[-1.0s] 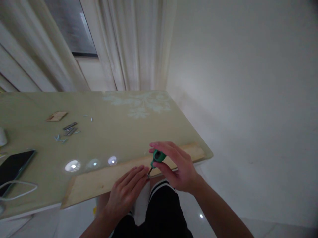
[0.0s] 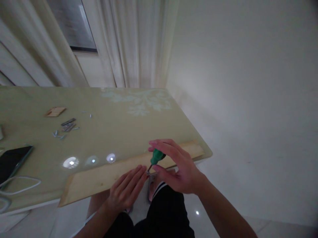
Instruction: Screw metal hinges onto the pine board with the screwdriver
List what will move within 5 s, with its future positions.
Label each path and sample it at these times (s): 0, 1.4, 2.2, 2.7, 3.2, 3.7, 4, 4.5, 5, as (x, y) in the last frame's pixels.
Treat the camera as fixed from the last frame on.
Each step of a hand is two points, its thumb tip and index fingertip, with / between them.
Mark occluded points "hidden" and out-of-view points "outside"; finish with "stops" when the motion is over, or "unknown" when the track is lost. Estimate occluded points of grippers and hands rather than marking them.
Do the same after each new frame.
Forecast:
green-handled screwdriver: (155, 159) (153, 164) (152, 160) (151, 163) (154, 162) (156, 164) (152, 161) (185, 158) (160, 152)
left hand: (137, 182)/(147, 175) (138, 184)/(147, 176) (139, 184)/(147, 176) (139, 185)/(148, 177) (139, 188)/(148, 177) (138, 185)/(147, 178) (140, 183)/(147, 178) (143, 180)/(149, 175) (148, 170)/(147, 172)
right hand: (156, 166)/(150, 146) (157, 169)/(148, 155) (155, 163)/(144, 147) (153, 167)/(143, 154) (157, 166)/(151, 149) (154, 168)/(149, 157) (152, 168)/(140, 149) (190, 142)/(196, 143) (162, 154)/(166, 153)

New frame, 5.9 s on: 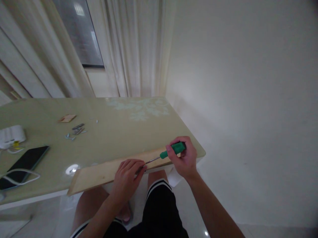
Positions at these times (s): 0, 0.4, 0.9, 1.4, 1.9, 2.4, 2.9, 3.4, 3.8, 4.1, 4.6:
green-handled screwdriver: (166, 153) (158, 155) (158, 154) (144, 155) (147, 151) (139, 153) (143, 151) (145, 156) (146, 155) (147, 157) (148, 150)
right hand: (167, 147)/(173, 144) (157, 149)/(162, 147) (158, 147)/(162, 145) (141, 152)/(138, 144) (138, 154)/(143, 146) (134, 155)/(124, 145) (139, 155)/(134, 141) (137, 159)/(140, 154) (142, 144)/(146, 146) (144, 152)/(142, 150) (139, 140)/(150, 142)

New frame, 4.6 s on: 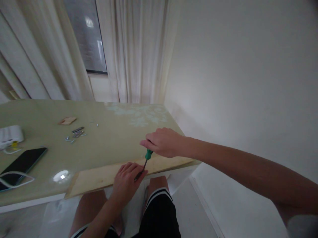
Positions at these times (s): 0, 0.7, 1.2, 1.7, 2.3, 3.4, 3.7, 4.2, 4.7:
green-handled screwdriver: (149, 154) (151, 152) (146, 159) (147, 157) (147, 155) (143, 149) (142, 147) (152, 157) (150, 148)
right hand: (141, 144)/(151, 147) (140, 141)/(156, 147) (135, 155)/(147, 152) (133, 168)/(143, 163) (137, 151)/(148, 147) (139, 160)/(143, 157) (128, 141)/(135, 146) (141, 149)/(147, 157) (142, 150)/(147, 151)

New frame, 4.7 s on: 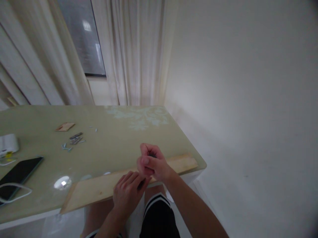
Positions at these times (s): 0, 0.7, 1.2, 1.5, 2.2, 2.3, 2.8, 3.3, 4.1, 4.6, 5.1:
green-handled screwdriver: (151, 159) (145, 170) (139, 168) (143, 168) (149, 162) (145, 168) (145, 163) (138, 169) (144, 165) (151, 166) (146, 165)
left hand: (147, 177)/(144, 182) (145, 184)/(145, 181) (142, 182)/(144, 181) (144, 181)/(144, 182) (143, 179)/(145, 183) (145, 179)/(145, 182) (144, 180)/(147, 182) (143, 180)/(143, 181) (142, 180)/(142, 179) (140, 180)/(144, 183) (144, 182)/(147, 182)
right hand: (142, 162)/(147, 161) (140, 155)/(141, 168) (137, 151)/(131, 161) (140, 165)/(141, 175) (139, 155)/(141, 166) (142, 155)/(141, 168) (143, 144)/(140, 157) (139, 164)/(138, 178) (129, 172)/(137, 175) (136, 163)/(142, 170) (141, 151)/(139, 155)

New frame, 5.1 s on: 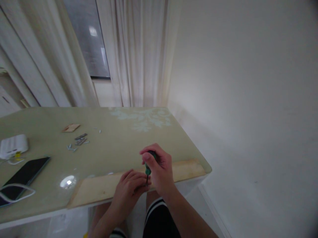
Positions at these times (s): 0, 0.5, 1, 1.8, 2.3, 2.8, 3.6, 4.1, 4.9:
green-handled screwdriver: (149, 168) (150, 165) (153, 167) (149, 167) (151, 165) (140, 172) (149, 167) (153, 164) (148, 163)
left hand: (147, 184)/(149, 185) (146, 183)/(148, 184) (145, 182)/(148, 183) (146, 182)/(148, 183) (145, 182)/(149, 184) (144, 181)/(144, 178) (147, 183)/(147, 183) stops
right hand: (143, 154)/(142, 157) (140, 169)/(145, 173) (140, 163)/(145, 171) (135, 172)/(143, 176) (140, 155)/(145, 162) (123, 187)/(137, 183) (137, 180)/(144, 172) (147, 155)/(144, 160) (143, 158)/(139, 166)

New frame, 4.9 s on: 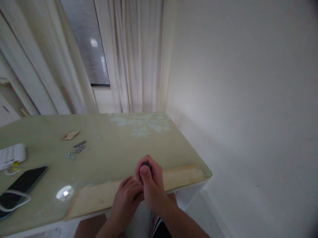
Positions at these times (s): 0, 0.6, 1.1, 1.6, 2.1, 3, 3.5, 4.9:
green-handled screwdriver: (146, 169) (141, 173) (143, 176) (152, 170) (146, 174) (147, 165) (148, 172) (156, 171)
left hand: (142, 189)/(146, 193) (143, 191)/(145, 190) (139, 191)/(142, 189) (148, 192)/(147, 193) (145, 190)/(143, 190) (147, 190)/(145, 192) (143, 189)/(144, 190) (147, 192)/(148, 194)
right hand: (141, 165)/(137, 173) (123, 179)/(132, 183) (124, 190)/(136, 190) (136, 170)/(147, 166) (143, 191)/(143, 182) (140, 171)/(140, 165) (129, 176)/(139, 172) (147, 157)/(154, 164)

